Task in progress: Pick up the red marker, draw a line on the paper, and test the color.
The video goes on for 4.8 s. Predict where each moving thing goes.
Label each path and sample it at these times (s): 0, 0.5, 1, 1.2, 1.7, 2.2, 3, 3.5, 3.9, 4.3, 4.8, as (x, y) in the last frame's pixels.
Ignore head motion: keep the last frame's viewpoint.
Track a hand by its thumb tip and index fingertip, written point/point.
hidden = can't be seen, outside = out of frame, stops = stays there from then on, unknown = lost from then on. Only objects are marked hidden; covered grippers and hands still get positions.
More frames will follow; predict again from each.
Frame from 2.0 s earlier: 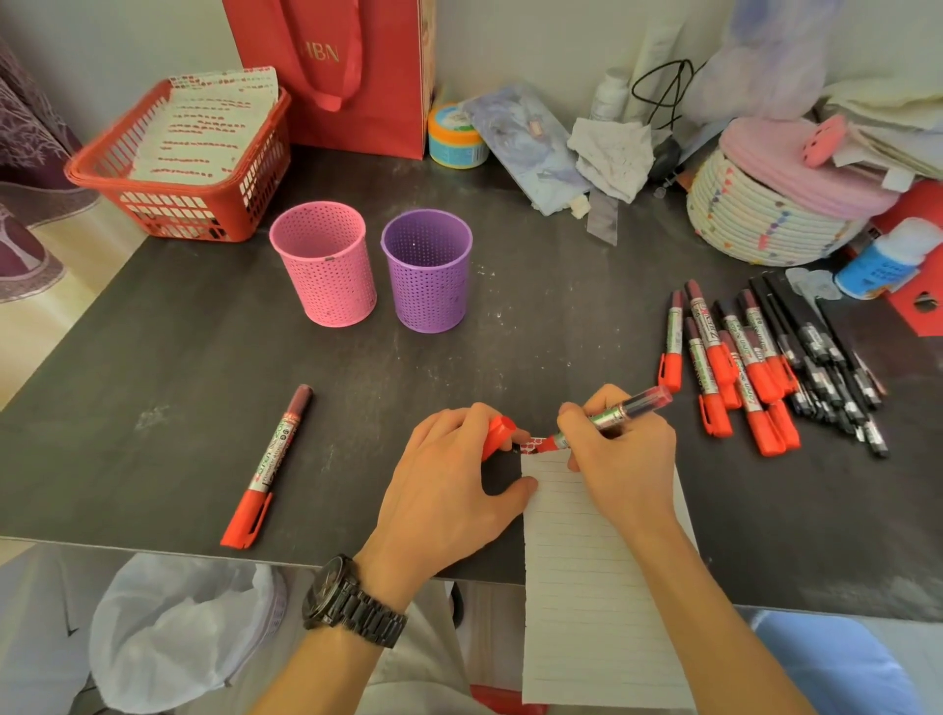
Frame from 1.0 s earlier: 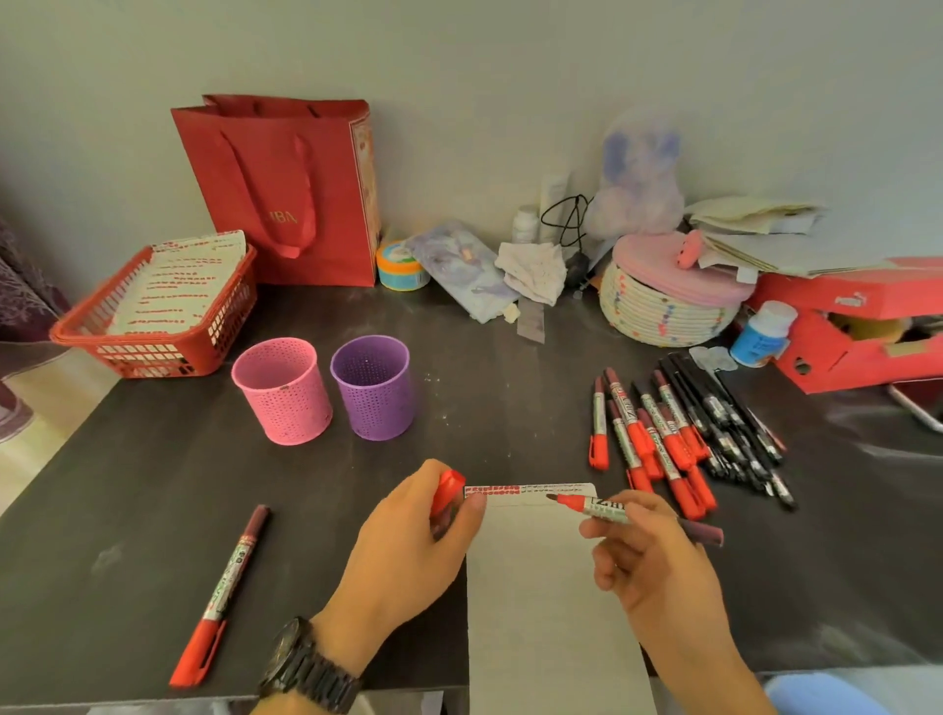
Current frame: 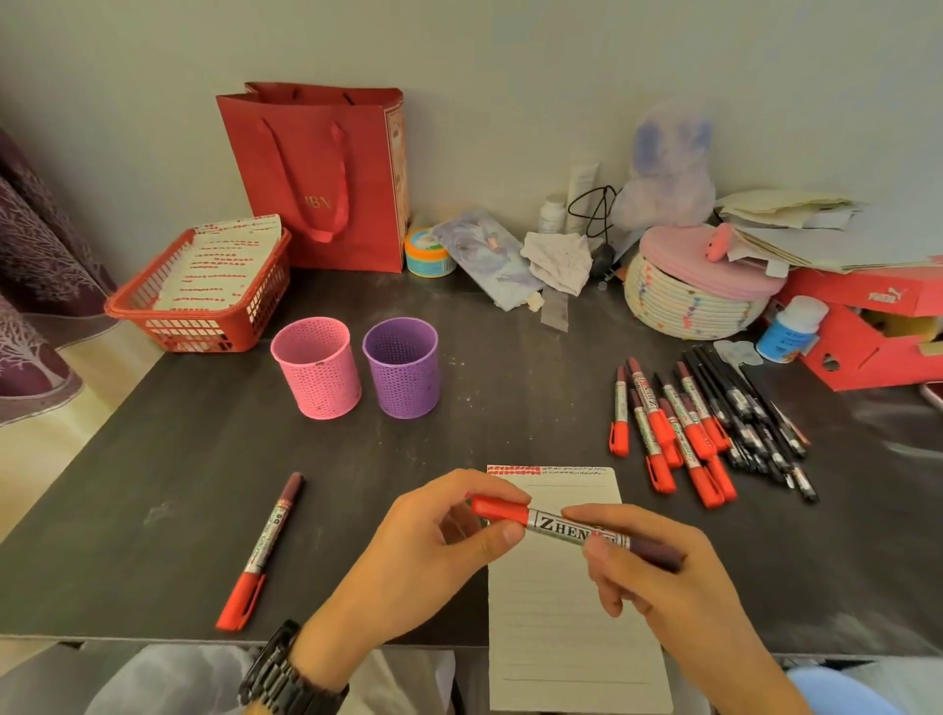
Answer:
red marker: (575, 531) (547, 564) (537, 580) (536, 559) (513, 590) (478, 592) (416, 570) (151, 529) (194, 550) (225, 512) (240, 540)
red marker cap: (500, 510) (488, 537) (481, 542) (484, 517) (487, 558) (453, 559) (377, 580) (138, 574) (192, 599) (197, 599) (204, 600)
left hand: (520, 524)/(526, 492) (507, 551)/(523, 527) (501, 558)/(520, 539) (507, 544)/(504, 453) (451, 443)/(436, 512) (408, 439)/(396, 519) (382, 565)/(401, 555) (144, 561)/(157, 563) (200, 580)/(209, 570) (274, 561)/(249, 505) (270, 578)/(254, 518)
right hand: (589, 543)/(565, 508) (550, 576)/(535, 542) (543, 586)/(527, 543) (549, 568)/(532, 532) (521, 610)/(512, 580) (487, 606)/(477, 590) (433, 594)/(427, 558) (330, 556)/(348, 487) (312, 579)/(342, 513) (314, 579)/(346, 517) (316, 575)/(338, 513)

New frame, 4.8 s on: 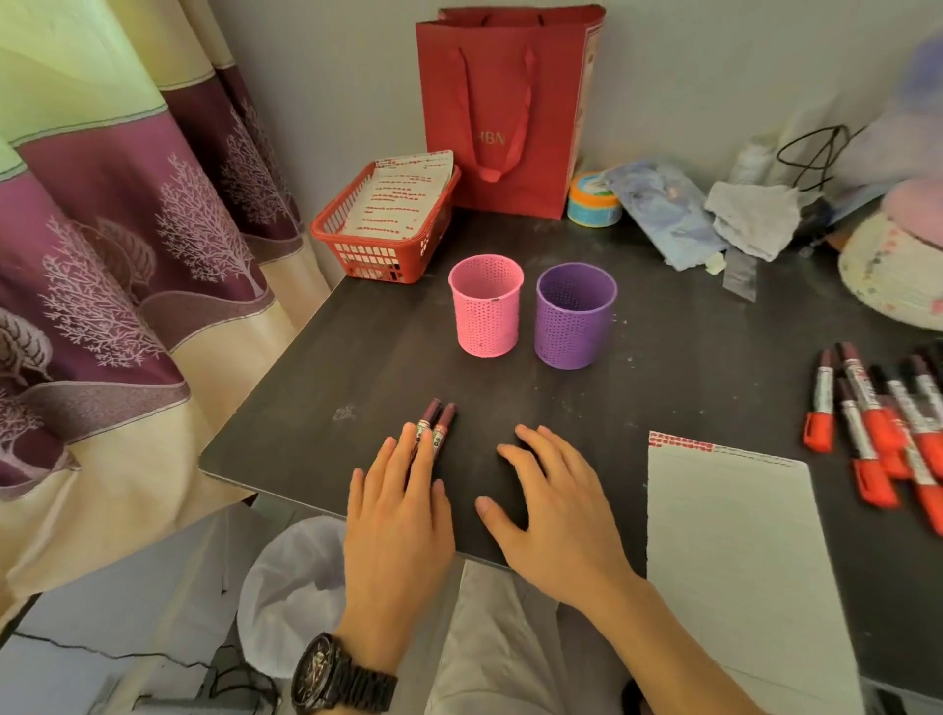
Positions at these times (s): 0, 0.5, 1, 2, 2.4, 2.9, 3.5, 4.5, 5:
red marker: (821, 401) (821, 401) (834, 391) (744, 461) (743, 507) (767, 580) (850, 469) (741, 428) (738, 426)
red marker cap: (818, 432) (818, 432) (825, 423) (681, 489) (663, 475) (642, 460) (618, 442) (631, 430) (630, 428)
left hand: (434, 491)/(424, 434) (641, 469)/(650, 428) (853, 423)/(796, 398) (673, 450)/(692, 531) (681, 473)/(685, 555) (713, 517)/(688, 599) (668, 442)/(634, 464) (662, 463)/(637, 448) (664, 462)/(635, 447)
right hand: (477, 498)/(494, 446) (800, 533)/(791, 502) (835, 559)/(821, 536) (850, 494)/(814, 455) (790, 485)/(756, 470) (842, 496)/(857, 581) (942, 421)/(824, 439) (704, 412)/(707, 437) (703, 409)/(702, 434)

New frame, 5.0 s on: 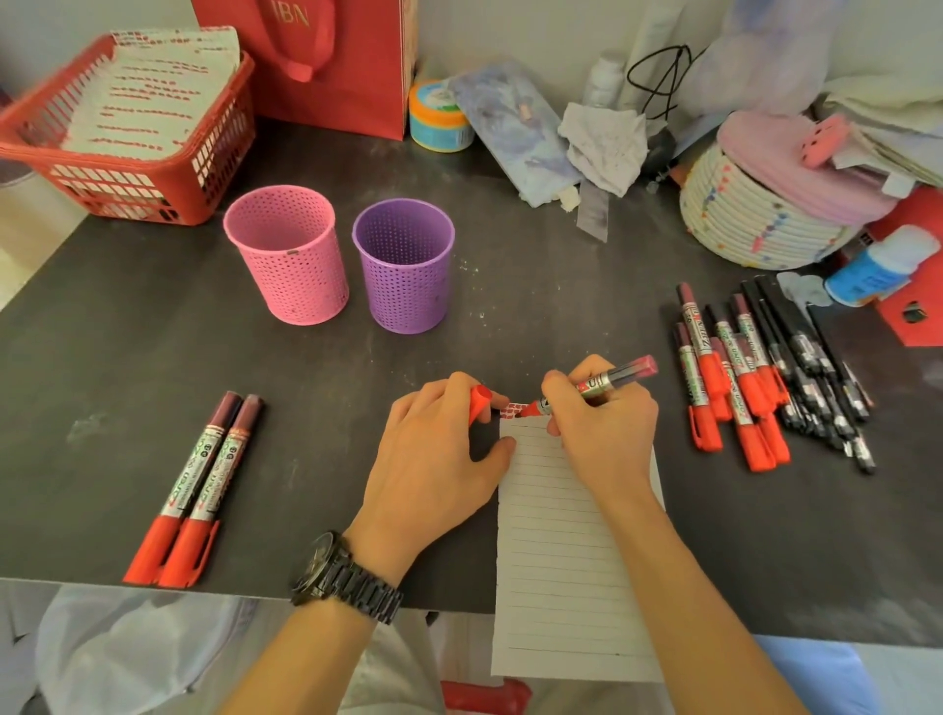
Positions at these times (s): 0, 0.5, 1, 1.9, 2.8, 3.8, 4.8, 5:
red marker: (589, 388) (589, 389) (591, 389) (604, 387) (634, 425) (627, 447) (602, 544) (588, 549)
red marker cap: (479, 402) (479, 402) (478, 402) (478, 403) (488, 421) (546, 417) hidden hidden
left hand: (516, 436)/(484, 426) (515, 436)/(485, 424) (515, 436)/(482, 428) (516, 437)/(484, 425) (513, 430)/(505, 372) (575, 439)/(585, 403) (501, 335)/(500, 445) (497, 338)/(480, 460)
right hand: (556, 372)/(555, 400) (554, 374)/(555, 404) (557, 372)/(556, 402) (568, 370)/(568, 399) (640, 405)/(618, 418) (647, 468)/(625, 427) (624, 570)/(604, 536) (604, 580)/(591, 545)

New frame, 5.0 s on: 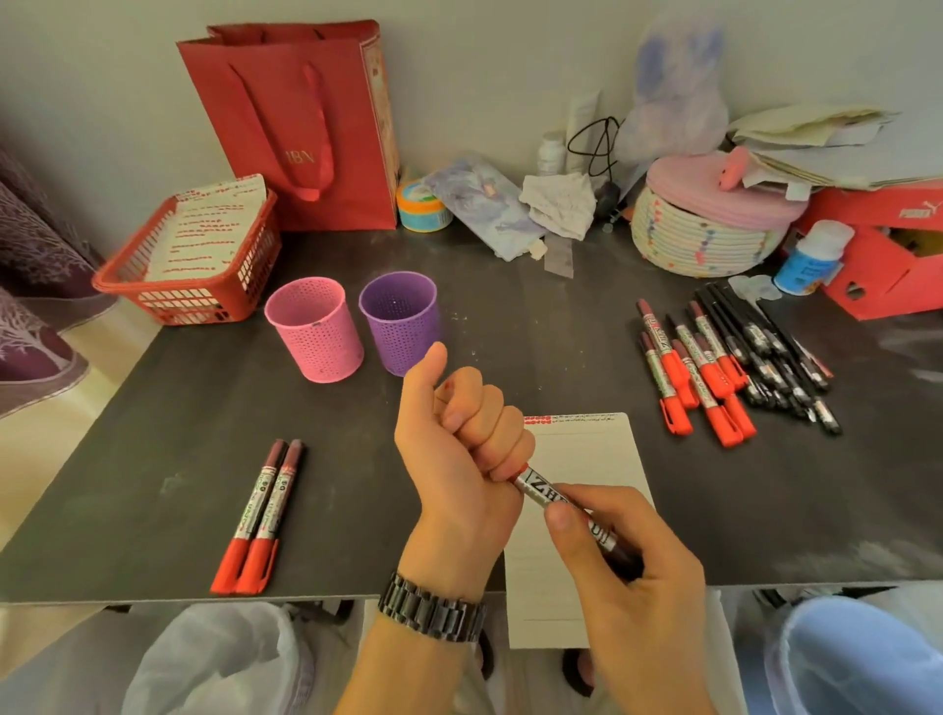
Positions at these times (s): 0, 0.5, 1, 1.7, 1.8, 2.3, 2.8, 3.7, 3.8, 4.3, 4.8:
red marker: (548, 495) (432, 472) (251, 498) (217, 507) (218, 510) (234, 498) stops
red marker: (662, 343) (662, 343) (662, 343) (662, 343) (662, 343) (662, 343) (662, 343) (648, 331) (645, 349) (588, 484) (590, 496)
red marker cap: hidden hidden (227, 524) (205, 546) (205, 547) hidden hidden hidden hidden (204, 563) (204, 563)
red marker cap: (675, 370) (675, 370) (675, 370) (675, 370) (675, 370) (675, 370) (675, 370) (636, 381) (620, 389) (544, 505) (502, 456)
left hand: (452, 347)/(452, 433) (362, 352)/(359, 422) (241, 515)/(252, 487) (208, 533)/(214, 522) (210, 533)/(216, 523) (299, 521)/(247, 469) (521, 421)/(505, 361) (648, 347)/(635, 368) (632, 386)/(620, 395) (572, 491)/(558, 508) (560, 460)/(539, 539)
right hand: (552, 507)/(548, 490) (456, 480)/(446, 474) (311, 513)/(306, 415) (325, 519)/(349, 451) (327, 520)/(350, 452) (324, 519)/(349, 450) (617, 448)/(611, 422) (679, 463)/(666, 450) (716, 439)/(702, 416) (634, 417)/(626, 457) (648, 390)/(672, 464)

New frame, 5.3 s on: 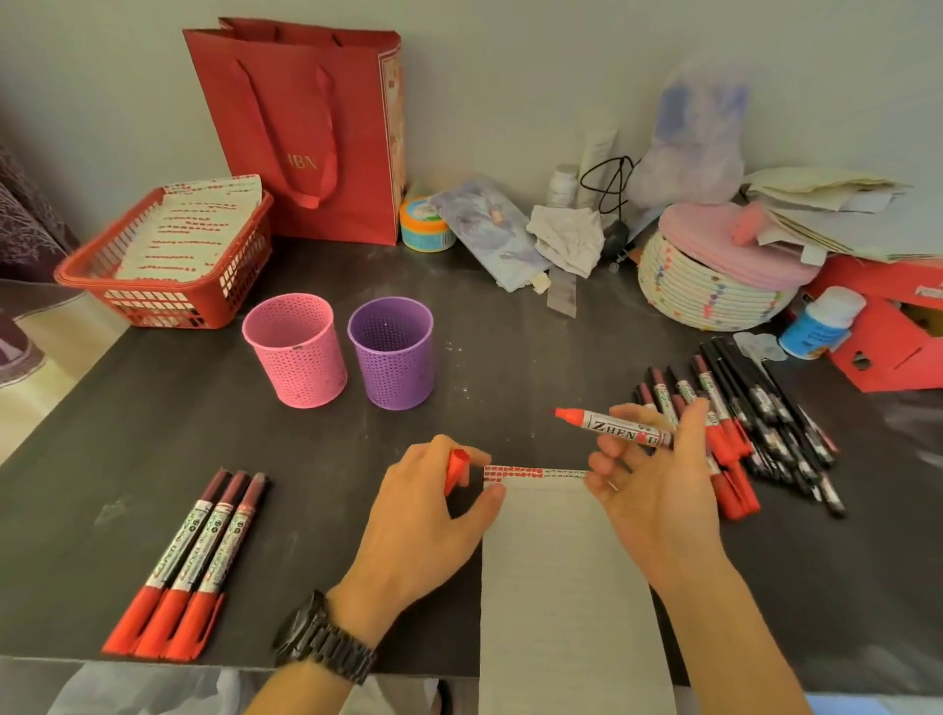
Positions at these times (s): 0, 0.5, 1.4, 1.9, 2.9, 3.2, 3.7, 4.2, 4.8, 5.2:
red marker: (619, 427) (574, 451) (570, 456) (571, 456) (572, 456) (586, 450) (617, 484) (606, 488) (558, 493) (553, 514)
red marker cap: (457, 470) (467, 473) (468, 469) (468, 468) (467, 470) (466, 469) (464, 473) (483, 479) (490, 489) (490, 496)
left hand: (506, 485)/(489, 472) (503, 503)/(482, 482) (508, 493)/(483, 471) (507, 491)/(487, 466) (508, 493)/(486, 468) (508, 493)/(486, 467) (482, 476)/(480, 475) (501, 497)/(502, 468) (505, 499)/(515, 471) (498, 509)/(511, 476)
right hand: (695, 391)/(605, 409) (534, 430)/(544, 452) (531, 442)/(538, 465) (533, 442)/(540, 465) (534, 440)/(539, 458) (548, 429)/(558, 457) (600, 472)/(597, 477) (602, 475)/(586, 476) (555, 491)/(545, 476) (556, 525)/(534, 496)

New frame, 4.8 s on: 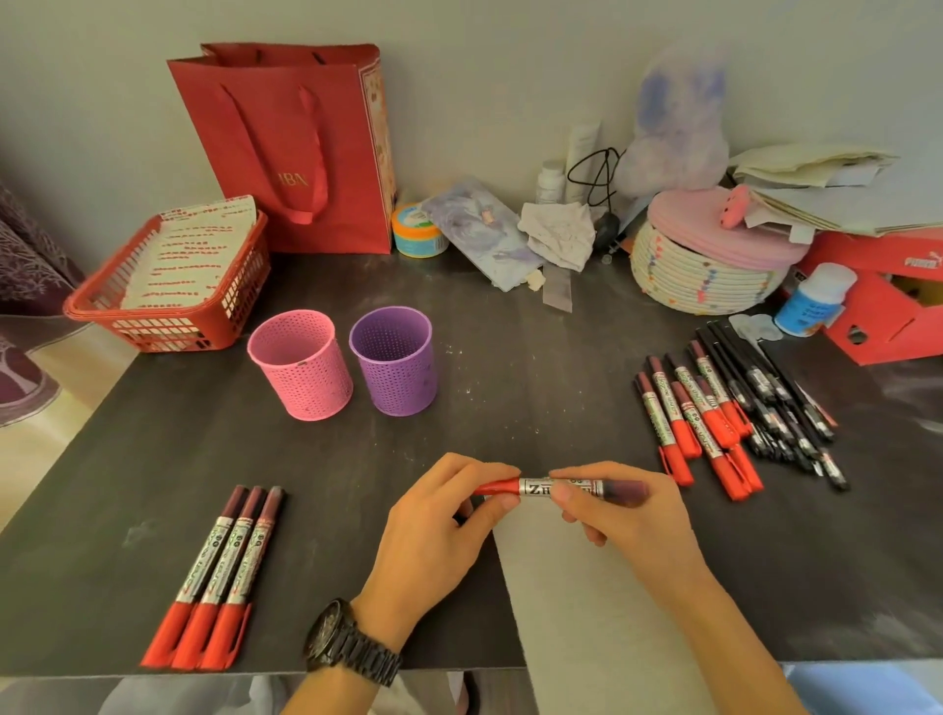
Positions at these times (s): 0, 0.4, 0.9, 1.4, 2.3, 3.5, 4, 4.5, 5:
red marker: (563, 486) (558, 508) (521, 598) (513, 635) (95, 578) (154, 583) (167, 578) stops
lined paper sheet: (597, 609) (597, 609) (597, 609) (597, 609) (597, 609) (597, 609) (582, 594) (591, 608) (588, 610)
red marker cap: (168, 634) (168, 634) (168, 634) (168, 634) (168, 634) (129, 644) (136, 643) stops
red marker cap: (498, 486) (497, 496) (495, 573) (489, 620) (24, 646) (124, 645) (133, 643) (142, 642) (142, 642)
left hand: (513, 496)/(521, 468) (505, 506)/(516, 474) (439, 428)/(446, 502) (451, 448)/(432, 549) (50, 629)/(64, 607) (133, 674)/(136, 617) (230, 621)/(235, 575) (518, 516)/(505, 472) (517, 512)/(506, 464)
right hand: (560, 485)/(549, 471) (561, 517)/(539, 491) (546, 616)/(513, 591) (542, 637)/(505, 654) (277, 606)/(305, 512) (224, 680)/(252, 596) (522, 577)/(532, 546) (622, 586)/(629, 551) (658, 455)/(698, 453)

